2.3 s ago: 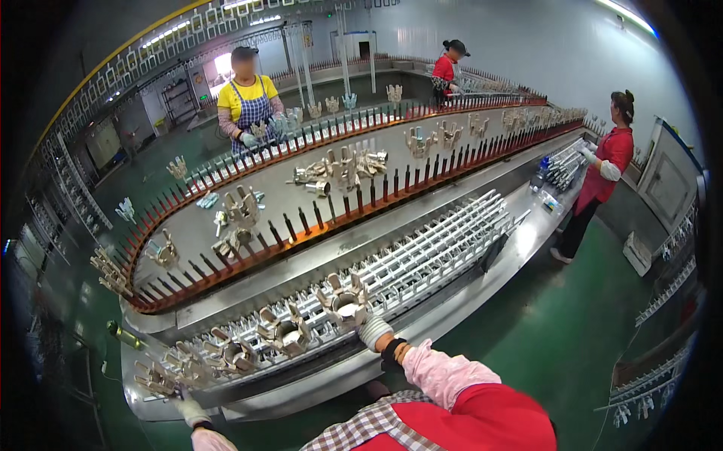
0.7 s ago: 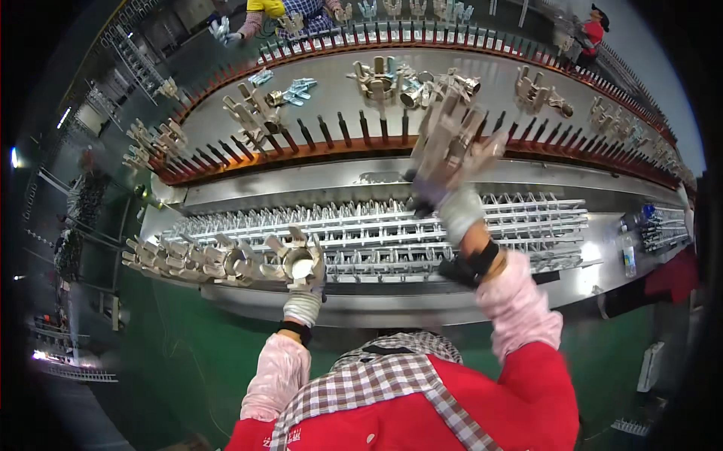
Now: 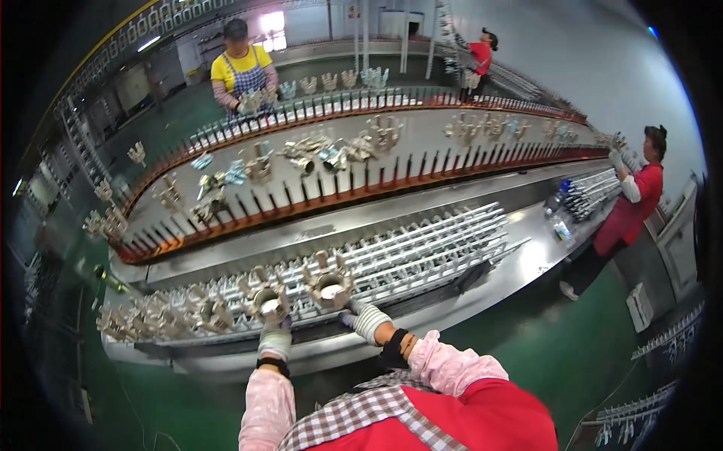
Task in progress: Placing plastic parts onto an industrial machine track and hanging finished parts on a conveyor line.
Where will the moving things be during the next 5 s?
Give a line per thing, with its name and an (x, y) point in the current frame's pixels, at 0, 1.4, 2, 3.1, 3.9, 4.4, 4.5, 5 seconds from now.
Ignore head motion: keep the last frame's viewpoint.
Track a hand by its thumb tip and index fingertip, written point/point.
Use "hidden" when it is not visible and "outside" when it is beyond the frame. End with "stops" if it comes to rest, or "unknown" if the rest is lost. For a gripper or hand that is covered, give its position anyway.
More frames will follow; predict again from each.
beige pronged plastic part: (329, 284) (402, 266) stops
beige pronged plastic part: (463, 130) (485, 156) (441, 239) (410, 274) stops
light blue pronged plastic part: hidden (563, 130) (563, 130) (563, 130) (520, 117) (483, 234) (467, 246) (463, 251)
left hand: (283, 313)/(279, 308) (307, 329)/(302, 326) (332, 310)/(320, 302) (443, 298)/(434, 282) (430, 296)/(418, 286) (433, 289)/(427, 280) stops
right hand: (342, 313)/(342, 304) (465, 192)/(460, 193) (440, 267)/(438, 267) (507, 168)/(505, 164) (498, 132)/(490, 135) (493, 261)/(491, 261) (487, 261)/(483, 262) (507, 255)/(500, 248)

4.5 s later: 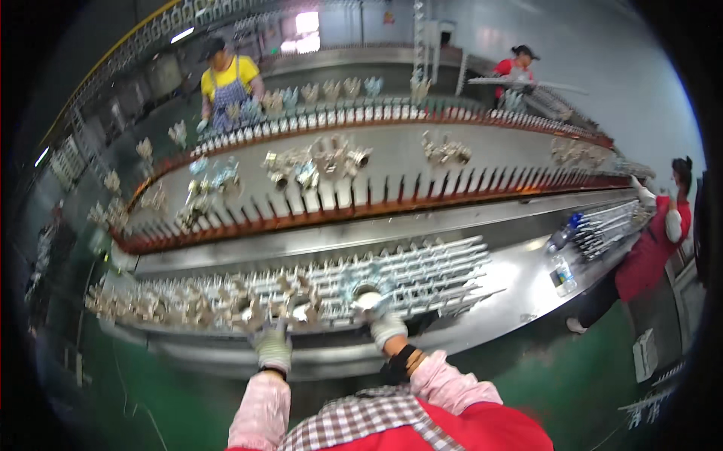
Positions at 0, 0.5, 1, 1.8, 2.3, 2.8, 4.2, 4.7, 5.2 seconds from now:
white pegged rack rod: (277, 321) (277, 321) (277, 321) (277, 321) (277, 321) (277, 321) (277, 321) (277, 321) (331, 315)
beige pronged plastic part: (99, 301) (99, 301) (99, 301) (99, 301) (99, 301) (99, 301) (99, 301) (99, 301) (143, 335)
beige pronged plastic part: (117, 304) (117, 304) (117, 304) (117, 304) (117, 304) (117, 304) (117, 304) (117, 304) (166, 335)
beige pronged plastic part: (138, 307) (138, 307) (138, 307) (138, 307) (138, 307) (138, 307) (138, 307) (138, 307) (197, 332)
beige pronged plastic part: (164, 309) (164, 309) (164, 309) (164, 309) (164, 309) (164, 309) (164, 309) (164, 309) (238, 328)
beige pronged plastic part: (198, 310) (198, 310) (198, 310) (198, 310) (198, 310) (198, 310) (198, 310) (198, 310) (289, 321)
beige pronged plastic part: (242, 307) (242, 307) (242, 307) (242, 307) (242, 307) (242, 307) (242, 307) (242, 307) (328, 308)
beige pronged plastic part: (298, 304) (298, 304) (298, 304) (298, 304) (298, 304) (298, 304) (298, 304) (298, 304) (380, 301)
light blue pronged plastic part: (366, 292) (363, 296) (366, 299) (366, 299) (366, 299) (366, 299) (366, 299) (366, 299) (449, 287)
beige pronged plastic part: hidden hidden hidden (569, 153) (569, 153) (569, 153) (539, 264) (516, 266) (542, 268)
left hand: (289, 334)/(285, 324) (288, 334)/(286, 324) (293, 335)/(285, 319) (314, 335)/(305, 318) (331, 333)/(312, 314) (337, 327)/(323, 318) (379, 324)/(372, 312) (375, 325)/(371, 314) (377, 314)/(366, 310)
right hand: (375, 318)/(376, 316) (391, 321)/(391, 308) (464, 277)/(466, 271) (487, 272)/(488, 264) (495, 272)/(494, 264) (517, 190)/(521, 184) (506, 285)/(501, 275) (489, 287)/(486, 280) (510, 276)/(509, 261)

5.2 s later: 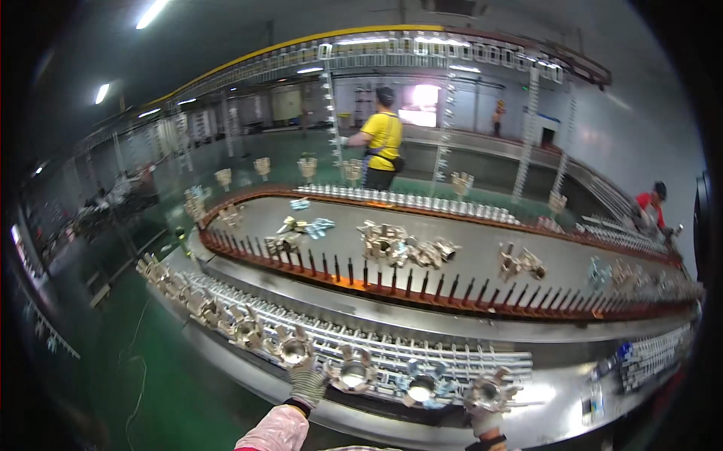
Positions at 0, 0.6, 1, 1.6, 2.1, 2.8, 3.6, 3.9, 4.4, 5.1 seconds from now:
white pegged rack rod: (316, 366) (266, 367) hidden hidden hidden hidden hidden hidden hidden hidden
white pegged rack rod: hidden hidden hidden hidden hidden hidden hidden hidden (99, 340) (243, 353)
beige pronged plastic part: (149, 267) (135, 409) outside hidden hidden hidden hidden hidden hidden hidden
beige pronged plastic part: (162, 277) (143, 400) hidden hidden hidden hidden hidden hidden hidden hidden
beige pronged plastic part: (180, 290) (168, 368) hidden hidden hidden hidden hidden hidden hidden hidden
beige pronged plastic part: (206, 307) (180, 357) outside hidden hidden hidden hidden hidden hidden hidden
beige pronged plastic part: (243, 327) (190, 352) hidden hidden hidden hidden hidden hidden hidden hidden
beige pronged plastic part: (294, 347) (213, 332) hidden hidden hidden hidden hidden hidden hidden hidden
beige pronged plastic part: (352, 370) (234, 304) hidden hidden hidden hidden hidden hidden hidden hidden
light blue pronged plastic part: (423, 386) (279, 260) hidden hidden hidden hidden hidden hidden hidden hidden
beige pronged plastic part: (489, 393) (397, 163) hidden hidden hidden hidden hidden hidden hidden hidden
left hand: (326, 371)/(319, 363) (262, 377)/(256, 371) unknown
right hand: (477, 395)/(483, 379) (485, 375)/(491, 343) (434, 379)/(425, 360) outside outside (184, 428)/(180, 416) (102, 410)/(101, 398) unknown

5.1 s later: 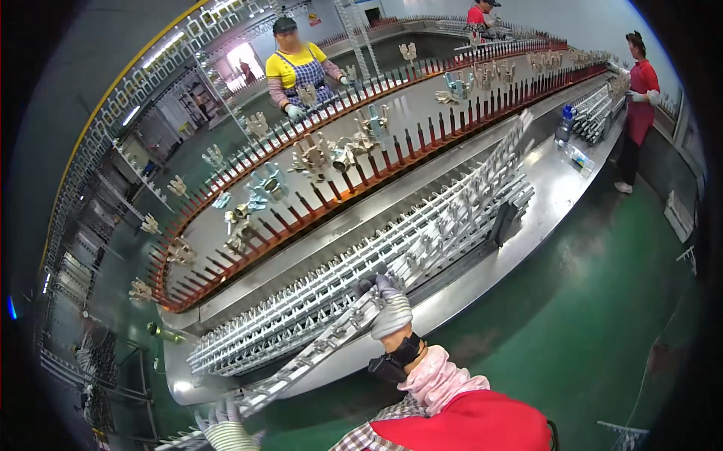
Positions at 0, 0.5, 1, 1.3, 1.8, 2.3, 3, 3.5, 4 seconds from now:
white pegged rack rod: (378, 295) (353, 270) (337, 315) (329, 321) (293, 337) (272, 337) (281, 326) (259, 349) (259, 349)
beige pronged plastic part: (374, 122) (374, 122) (374, 122) (374, 122) (374, 122) (374, 122) (190, 245) (125, 362) (183, 364)
left hand: (256, 427)/(228, 401) (239, 342)/(229, 317) (253, 365)/(247, 352) (258, 362)/(252, 352) (272, 360)/(266, 348) (235, 316)/(236, 306) (216, 257)/(217, 255) (146, 348)/(149, 345) (207, 357)/(211, 354)
right hand: (381, 276)/(377, 269) (364, 251)/(359, 249) (366, 285)/(360, 274) (364, 293)/(356, 280) (386, 284)/(389, 283) (346, 276)/(348, 270) (358, 279)/(360, 274) (364, 263)/(366, 257) (369, 255)/(371, 252)

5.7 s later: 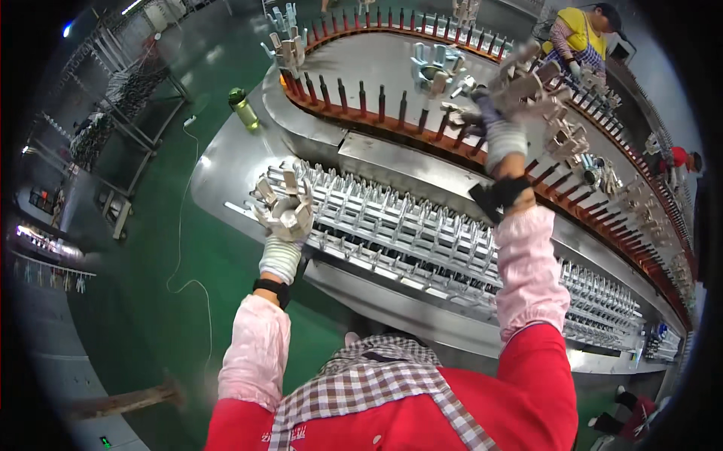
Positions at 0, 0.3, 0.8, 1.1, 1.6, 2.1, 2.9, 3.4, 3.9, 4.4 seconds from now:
beige pronged plastic part: (285, 207) (294, 203) (290, 202) (287, 200) (279, 211) (295, 219) (291, 212) (300, 217) stops
beige pronged plastic part: (525, 90) (440, 221) (390, 217) (372, 225) (367, 243) stops
beige pronged plastic part: hidden hidden hidden (646, 215) (646, 215) (628, 173) (469, 278) (454, 284) stops
beige pronged plastic part: hidden hidden hidden hidden hidden hidden (671, 256) (671, 256) (632, 210) (598, 287)
left hand: (299, 232)/(300, 222) (303, 232)/(308, 224) (313, 216)/(314, 205) (306, 213)/(301, 199) (298, 231)/(287, 218) (305, 230)/(298, 222) (311, 223)/(300, 212) (287, 224)/(280, 217) (287, 245)/(277, 236) (295, 234)/(286, 235)
right hand: (483, 101)/(476, 98) (393, 235)/(385, 231) (373, 247)/(377, 242) (368, 268)/(371, 254) (570, 191)/(576, 191) (574, 160)/(563, 155) (448, 300)/(447, 294) (591, 260)/(593, 251) (607, 206)/(604, 207) (550, 294)/(550, 285)

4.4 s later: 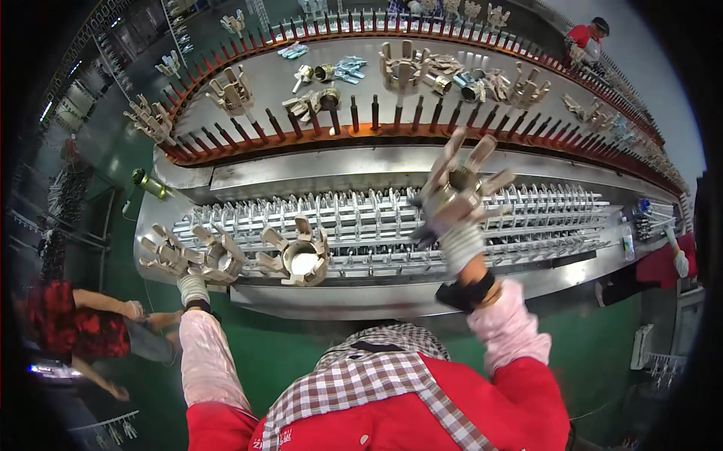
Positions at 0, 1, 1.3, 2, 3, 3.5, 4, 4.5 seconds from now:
beige pronged plastic part: (461, 186) (402, 246) (500, 237) stops
light blue pronged plastic part: hidden (615, 127) (615, 127) (581, 103) (531, 227) (522, 223) (547, 239) (547, 239)
beige pronged plastic part: hidden hidden hidden hidden (658, 169) (658, 169) (658, 169) (615, 143)
left hand: (195, 268)/(191, 271) (370, 291)/(366, 276) (388, 264)/(378, 257) (409, 269)/(399, 266) (432, 243)/(430, 232) (479, 266)/(463, 254) (493, 250)/(482, 240) (491, 258)/(481, 265)
right hand: (425, 225)/(426, 215) (400, 280)/(393, 260) (538, 184)/(532, 170) (551, 113)/(548, 116) (506, 247)/(504, 242) (505, 246)/(502, 244) (582, 206)/(575, 196) (579, 143)/(575, 143)

